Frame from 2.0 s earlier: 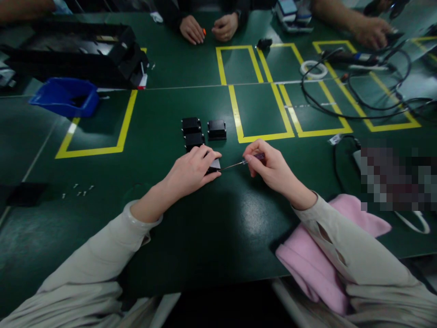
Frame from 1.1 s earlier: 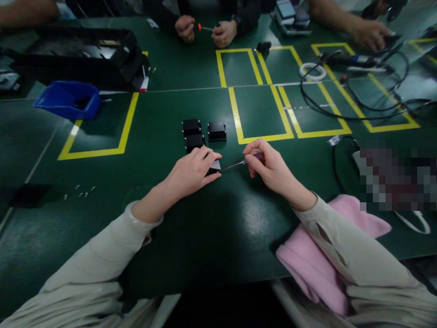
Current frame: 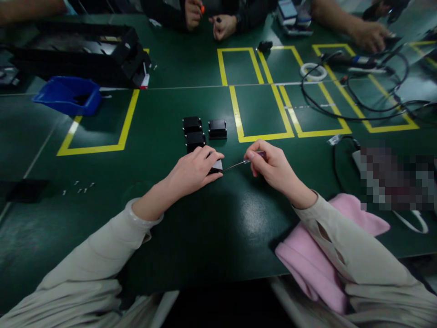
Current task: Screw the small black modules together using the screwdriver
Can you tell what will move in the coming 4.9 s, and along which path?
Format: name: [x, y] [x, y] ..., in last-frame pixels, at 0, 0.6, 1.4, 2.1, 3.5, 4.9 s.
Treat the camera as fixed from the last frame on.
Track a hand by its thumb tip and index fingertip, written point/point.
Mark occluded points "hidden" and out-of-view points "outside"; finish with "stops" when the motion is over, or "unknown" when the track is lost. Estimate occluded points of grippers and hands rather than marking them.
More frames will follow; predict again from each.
right hand: [242, 152]/[248, 159] [244, 153]/[247, 153] [244, 151]/[246, 159] [245, 154]/[243, 153] [245, 154]/[242, 152] [243, 153]/[243, 157]

